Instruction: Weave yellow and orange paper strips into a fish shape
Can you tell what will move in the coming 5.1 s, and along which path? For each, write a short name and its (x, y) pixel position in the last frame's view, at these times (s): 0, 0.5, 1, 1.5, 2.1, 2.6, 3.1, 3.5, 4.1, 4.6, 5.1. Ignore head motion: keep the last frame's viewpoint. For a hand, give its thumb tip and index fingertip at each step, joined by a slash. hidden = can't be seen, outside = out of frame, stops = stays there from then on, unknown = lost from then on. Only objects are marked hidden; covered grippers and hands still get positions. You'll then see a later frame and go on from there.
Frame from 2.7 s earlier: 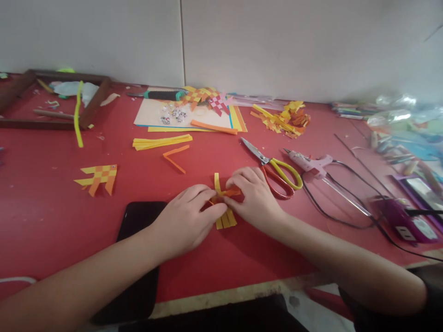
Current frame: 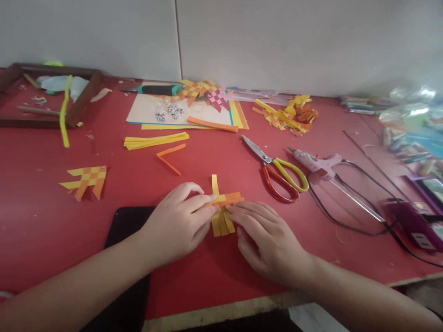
left hand: (210, 216)/(218, 207) (212, 217)/(219, 208) (211, 216)/(216, 208) (211, 217)/(217, 208) (213, 220)/(221, 206) (214, 222)/(219, 206) (214, 223)/(218, 204) (212, 221)/(216, 189) (211, 220)/(215, 188) (209, 218)/(214, 207) (210, 218)/(219, 206)
right hand: (242, 229)/(228, 219) (244, 230)/(229, 217) (244, 229)/(231, 215) (244, 226)/(232, 214) (244, 225)/(232, 213) (243, 224)/(232, 213) (245, 222)/(232, 212) (244, 215)/(233, 211) (236, 209)/(229, 206) (236, 221)/(225, 218) (237, 219)/(224, 214)

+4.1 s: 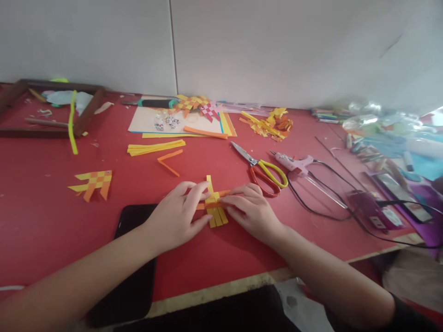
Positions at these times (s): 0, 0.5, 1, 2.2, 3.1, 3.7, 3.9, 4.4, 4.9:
pink hot glue gun: (293, 164) (293, 164) (293, 164) (293, 164) (293, 164) (291, 165) (293, 165) (269, 174) (258, 178)
left hand: (208, 214)/(210, 186) (206, 212)/(209, 203) (206, 212)/(214, 202) (209, 213)/(214, 203) (208, 212)/(212, 204) (209, 212)/(213, 206) (209, 211)/(213, 204) (209, 212)/(212, 208) (206, 209)/(209, 205)
right hand: (229, 203)/(223, 201) (229, 213)/(220, 210) (230, 212)/(218, 207) (240, 210)/(228, 208) (243, 206)/(231, 203) (301, 162)/(294, 159) (298, 159)/(301, 158) (250, 191)/(241, 189) (240, 191)/(232, 193)

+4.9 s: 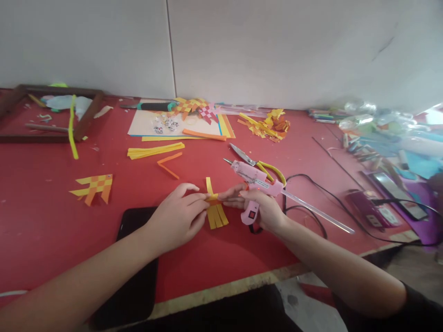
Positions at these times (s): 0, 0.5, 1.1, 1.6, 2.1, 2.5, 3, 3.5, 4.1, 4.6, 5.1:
pink hot glue gun: (256, 179) (276, 198) (252, 199) (244, 198) (242, 195) (240, 194) (251, 186) (274, 178) (295, 171) stops
right hand: (239, 192)/(231, 195) (262, 217)/(245, 192) (262, 212)/(257, 216) (257, 206)/(262, 206) (257, 203)/(259, 204) (254, 199)/(250, 201) (255, 193)/(254, 196) unknown

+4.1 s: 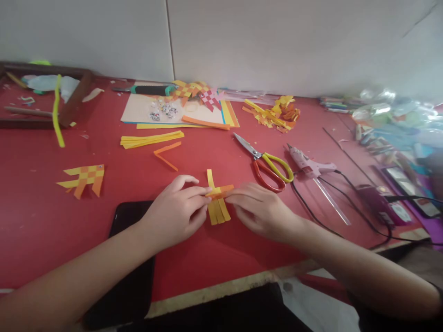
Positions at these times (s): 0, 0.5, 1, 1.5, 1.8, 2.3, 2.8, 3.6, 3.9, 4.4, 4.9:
left hand: (206, 205)/(210, 203) (210, 202)/(212, 201) (206, 202)/(210, 199) (206, 201)/(209, 201) (206, 201)/(210, 201) (203, 202)/(207, 203) (207, 209)/(206, 207) (207, 209)/(209, 203) (207, 209)/(208, 203) (203, 205)/(212, 194) (203, 218)/(214, 194)
right hand: (243, 203)/(230, 202) (241, 214)/(226, 211) (243, 215)/(227, 210) (241, 213)/(227, 207) (236, 212)/(223, 207) (232, 196)/(224, 195) (225, 185)/(215, 164) (225, 204)/(213, 202) (225, 207)/(214, 203) (230, 207)/(213, 204) (237, 203)/(221, 204)

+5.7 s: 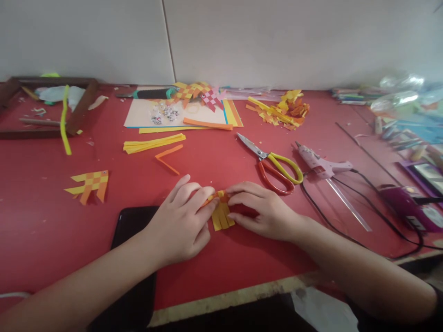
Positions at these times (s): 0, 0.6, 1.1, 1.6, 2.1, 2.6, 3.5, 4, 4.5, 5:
yellow and orange paper strip weave: (221, 207) (222, 205) (223, 206) (219, 207) (220, 209) (216, 201) (223, 207) (220, 206) (223, 202) (240, 190)
left hand: (206, 220)/(216, 201) (205, 221)/(219, 203) (203, 218)/(219, 198) (205, 208)/(207, 192) (212, 210)/(208, 189) (205, 202)/(210, 209) (213, 206)/(212, 206) (208, 200)/(204, 201) (208, 202)/(206, 190) (213, 204)/(201, 174)
right hand: (232, 213)/(229, 207) (245, 190)/(238, 189) (241, 187)/(235, 184) (233, 194)/(236, 197) (230, 195)/(234, 196) (238, 202)/(236, 203) (235, 207)/(241, 208) (247, 198)/(241, 200) (242, 204)/(245, 204) (239, 207)/(241, 214)

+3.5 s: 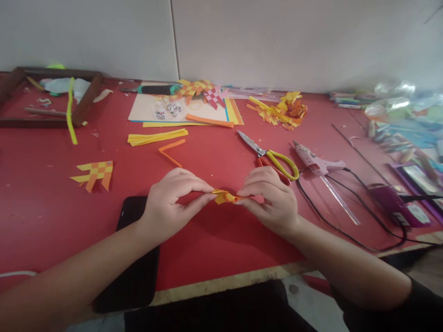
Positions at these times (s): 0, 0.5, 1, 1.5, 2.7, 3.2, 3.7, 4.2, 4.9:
yellow and orange paper strip weave: (224, 196) (221, 196) (224, 192) (240, 181) (225, 204) (224, 215) (222, 216) (228, 205) (225, 212)
left hand: (215, 195)/(213, 195) (209, 189)/(206, 191) (209, 191)/(208, 181) (214, 193)/(204, 166) (215, 202)/(217, 183) (221, 203)/(215, 182) (222, 205)/(218, 186) (217, 191)/(212, 182) (222, 207)/(218, 190)
right hand: (235, 197)/(240, 197) (247, 189)/(241, 190) (242, 194)/(244, 194) (238, 197)/(240, 202) (240, 194)/(231, 189) (233, 200)/(230, 203) (233, 204)/(231, 207) (239, 191)/(238, 196) (236, 198)/(234, 202)

